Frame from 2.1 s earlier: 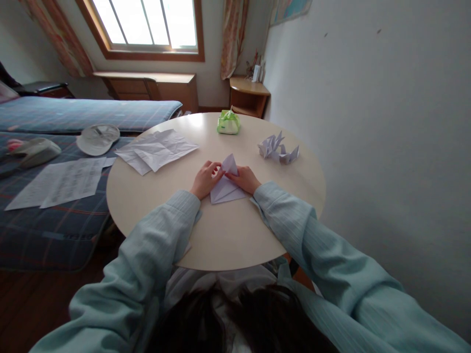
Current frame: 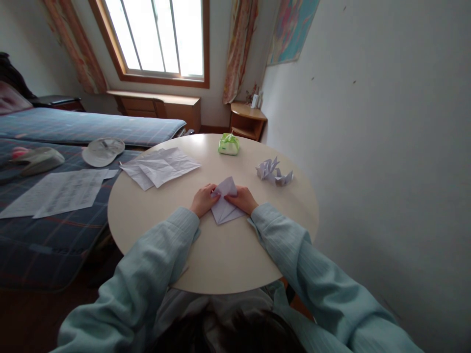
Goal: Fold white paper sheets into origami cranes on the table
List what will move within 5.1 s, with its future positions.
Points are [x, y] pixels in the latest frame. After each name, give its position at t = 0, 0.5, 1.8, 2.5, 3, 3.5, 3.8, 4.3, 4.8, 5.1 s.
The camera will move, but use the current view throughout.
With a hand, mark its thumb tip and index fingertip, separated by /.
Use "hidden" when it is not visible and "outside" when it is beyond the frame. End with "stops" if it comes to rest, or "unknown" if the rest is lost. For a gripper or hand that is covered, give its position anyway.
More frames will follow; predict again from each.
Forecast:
right hand: [225, 196]/[227, 196] [223, 196]/[225, 195] [225, 194]/[226, 195] [224, 195]/[226, 195] [224, 195]/[226, 196] [223, 194]/[226, 196] [228, 194]/[228, 195] [232, 191]/[230, 189] [227, 193]/[230, 188] [233, 189]/[237, 184]

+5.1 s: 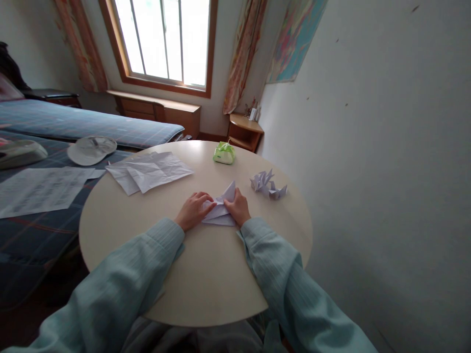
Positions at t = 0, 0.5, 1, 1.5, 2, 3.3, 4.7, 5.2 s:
left hand: [215, 204]/[214, 204] [208, 203]/[208, 203] [206, 203]/[210, 203] [205, 210]/[215, 206] [205, 209]/[215, 206] [209, 203]/[212, 200] stops
right hand: [225, 200]/[229, 195] [226, 199]/[228, 194] [227, 198]/[230, 192] [226, 198]/[229, 193] [226, 198]/[229, 194] [215, 203]/[215, 202] stops

